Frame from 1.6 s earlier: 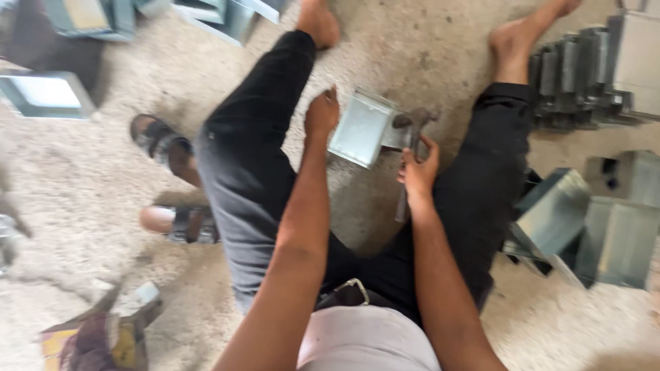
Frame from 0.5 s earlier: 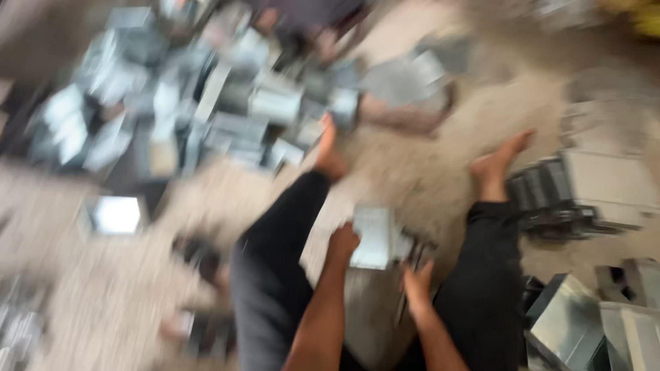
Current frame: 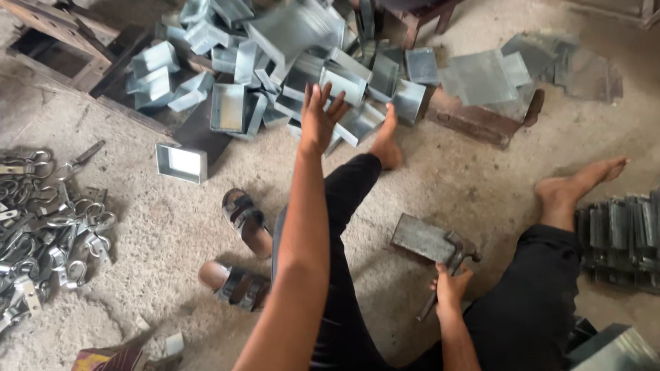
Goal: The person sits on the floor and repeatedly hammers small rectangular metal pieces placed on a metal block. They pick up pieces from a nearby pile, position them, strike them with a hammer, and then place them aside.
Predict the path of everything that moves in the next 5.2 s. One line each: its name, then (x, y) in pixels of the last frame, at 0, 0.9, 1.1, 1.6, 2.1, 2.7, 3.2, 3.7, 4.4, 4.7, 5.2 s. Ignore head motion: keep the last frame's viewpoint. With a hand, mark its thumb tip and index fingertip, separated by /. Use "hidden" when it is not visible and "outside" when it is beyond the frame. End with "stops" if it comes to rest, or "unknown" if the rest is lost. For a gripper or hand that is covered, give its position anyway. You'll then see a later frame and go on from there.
ball-peen hammer: (451, 268) (467, 258) (462, 250) (451, 252) (451, 252) (434, 257) (465, 230) (446, 252) (466, 229) (456, 245) (487, 213)
shallow sheet-metal box: (624, 355) (624, 355) (624, 355) (624, 355) (523, 258) (381, 223) (394, 231) (401, 228) (406, 212) (406, 215) (440, 210)
left hand: (316, 99)/(310, 94) (370, 176)/(371, 174) (374, 188)/(375, 184) (367, 191)/(366, 185) (408, 192)/(412, 214) (374, 204)/(382, 193) (398, 216)/(415, 212) (410, 214)/(421, 211) (417, 214)/(419, 208) (419, 215)/(421, 207) (417, 223)/(417, 206)
right hand: (438, 264)/(458, 263) (445, 282)/(442, 266) (443, 281)/(438, 267) (576, 314)/(604, 316) (532, 297)/(535, 290) (434, 268)/(440, 266) (445, 248)/(468, 229) (437, 257)/(455, 241) (454, 243)/(470, 225) (449, 251)/(462, 234) (462, 244)/(487, 221)

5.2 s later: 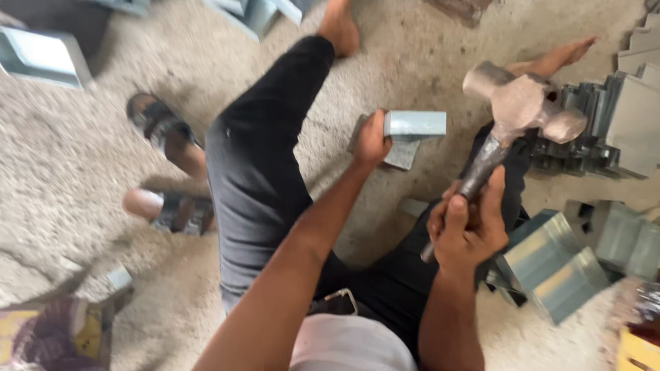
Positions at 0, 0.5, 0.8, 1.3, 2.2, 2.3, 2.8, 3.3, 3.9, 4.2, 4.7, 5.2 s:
ball-peen hammer: (490, 155) (421, 150) (416, 151) (441, 164) (437, 164) (438, 172) (420, 178) (462, 184) (485, 223) (468, 213) (415, 181) (428, 174)
shallow sheet-metal box: (415, 124) (416, 129) (419, 127) (402, 126) (375, 131) (376, 131) (371, 116) (376, 137) (413, 130) (420, 127) (420, 133) (409, 129)
left hand: (386, 138)/(387, 118) (389, 136)/(389, 120) (389, 134)/(390, 117) (391, 126)/(397, 110) (391, 125)/(397, 115) (386, 119)/(397, 103) (394, 147)/(386, 138) (403, 119)/(386, 126) (384, 121)/(385, 122) (387, 126)/(388, 126) (389, 126)/(390, 137) (384, 128)/(383, 126)
right hand: (457, 200)/(492, 171) (412, 177)/(427, 148) (410, 175)/(422, 147) (434, 183)/(448, 155) (430, 178)/(441, 160) (428, 184)/(441, 167) (411, 187)/(427, 168) (443, 188)/(483, 172) (455, 252)/(497, 223) (432, 225)/(454, 200) (418, 198)/(436, 166) (411, 196)/(428, 168)

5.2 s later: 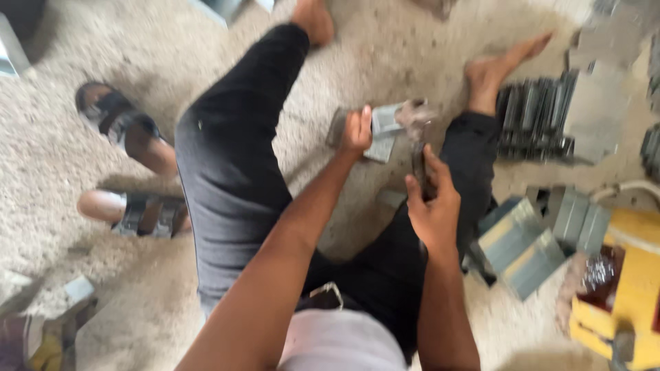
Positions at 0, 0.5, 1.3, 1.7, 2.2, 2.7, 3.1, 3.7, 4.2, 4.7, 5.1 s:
ball-peen hammer: (420, 160) (407, 168) (392, 166) (397, 170) (400, 165) (431, 147) (407, 160) (441, 139) (434, 154) (541, 167) (433, 150)
shallow sheet-metal box: (394, 117) (330, 107) (344, 118) (344, 133) (351, 121) (352, 143) (355, 139) (368, 119) (364, 122) (400, 121) (400, 130)
left hand: (370, 117)/(369, 115) (363, 111)/(360, 110) (358, 132)/(368, 131) (346, 110)/(343, 102) (338, 109)/(335, 92) (352, 124)/(378, 115) (360, 120)/(378, 113) (381, 119)/(383, 110) (380, 117)/(382, 111) (377, 136)/(372, 114) (375, 138)/(372, 118)
right hand: (406, 181)/(422, 154) (402, 158)/(423, 149) (387, 165)/(397, 161) (393, 165)/(405, 162) (394, 165)/(412, 155) (414, 164)/(432, 151) (399, 167)/(410, 153) (435, 152)/(451, 136) (426, 155)/(439, 141) (491, 197)/(502, 191) (419, 175)/(440, 155)

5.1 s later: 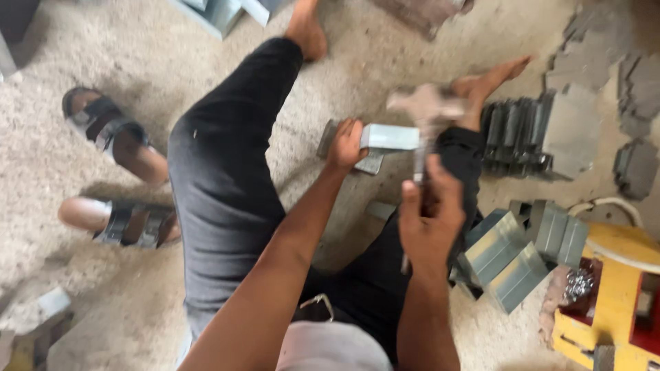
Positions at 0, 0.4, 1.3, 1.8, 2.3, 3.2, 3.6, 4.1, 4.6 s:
ball-peen hammer: (422, 160) (398, 158) (470, 148) (425, 154) (431, 156) (401, 169) (413, 168) (380, 164) (398, 169)
shallow sheet-metal box: (390, 138) (391, 138) (370, 126) (364, 130) (366, 129) (334, 130) (347, 113) (353, 108) (352, 110)
left hand: (366, 146)/(362, 126) (367, 145)/(363, 128) (375, 120)/(376, 118) (371, 124)/(372, 119) (370, 124)/(371, 121) (323, 141)/(294, 131) (328, 109)/(331, 69) (332, 99)/(342, 65) (335, 107)/(353, 70)
right hand: (408, 184)/(428, 164) (391, 177)/(404, 158) (448, 167)/(466, 154) (420, 167)/(433, 153) (419, 171)/(431, 156) (392, 173)/(411, 155) (400, 187)/(422, 170) (374, 182)/(387, 167) (385, 184)/(403, 170)

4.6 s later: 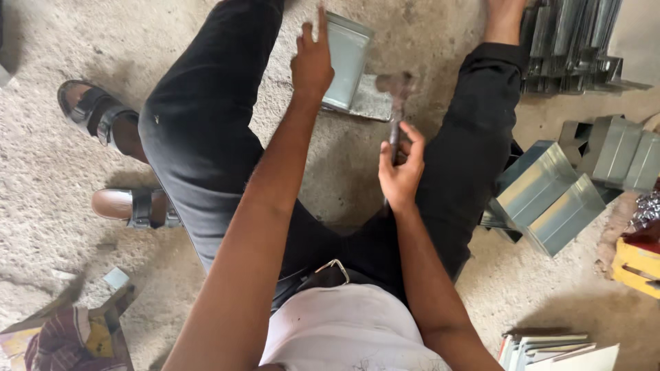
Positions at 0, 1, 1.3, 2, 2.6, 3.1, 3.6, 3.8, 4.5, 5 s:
ball-peen hammer: (395, 126) (460, 120) (492, 113) (434, 116) (363, 114) (388, 120) (396, 126) (433, 103) (401, 125) (426, 116)
shallow sheet-metal box: (340, 62) (361, 83) (348, 84) (390, 73) (385, 71) (362, 82) (333, 92) (342, 83) (309, 82) (353, 46)
left hand: (321, 63)/(330, 13) (364, 70)/(376, 52) (366, 74)/(369, 62) (359, 86)/(360, 61) (358, 90)/(352, 68) (343, 87)/(334, 60) (312, 81)/(315, 41) (321, 67)/(332, 27) (342, 84)/(329, 55) (321, 59)/(321, 54)
right hand: (383, 145)/(400, 127) (436, 138)/(475, 119) (457, 136)/(504, 117) (420, 145)/(449, 112) (363, 143)/(372, 111) (385, 138)/(399, 107) (390, 138)/(408, 112) (411, 137)/(434, 117) (392, 131)/(405, 117) (408, 139)/(429, 122)

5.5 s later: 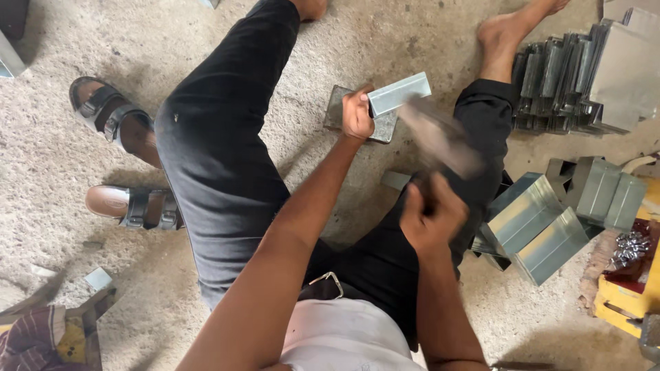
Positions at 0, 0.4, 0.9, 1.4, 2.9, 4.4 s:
ball-peen hammer: (433, 170) (421, 154) (531, 149) (424, 149) (394, 164) (392, 163)
shallow sheet-metal box: (398, 95) (397, 97) (363, 101) (356, 103) hidden hidden
left hand: (364, 94)/(368, 105) (360, 99)/(367, 93) (385, 86)/(375, 96) (375, 90)/(367, 96) (236, 6)/outside (364, 202)/(352, 186)
right hand: (411, 186)/(419, 175) (406, 181)/(423, 165) (489, 179)/(520, 177) (417, 151)/(428, 139) (388, 179)/(390, 160) (382, 181)/(394, 162)

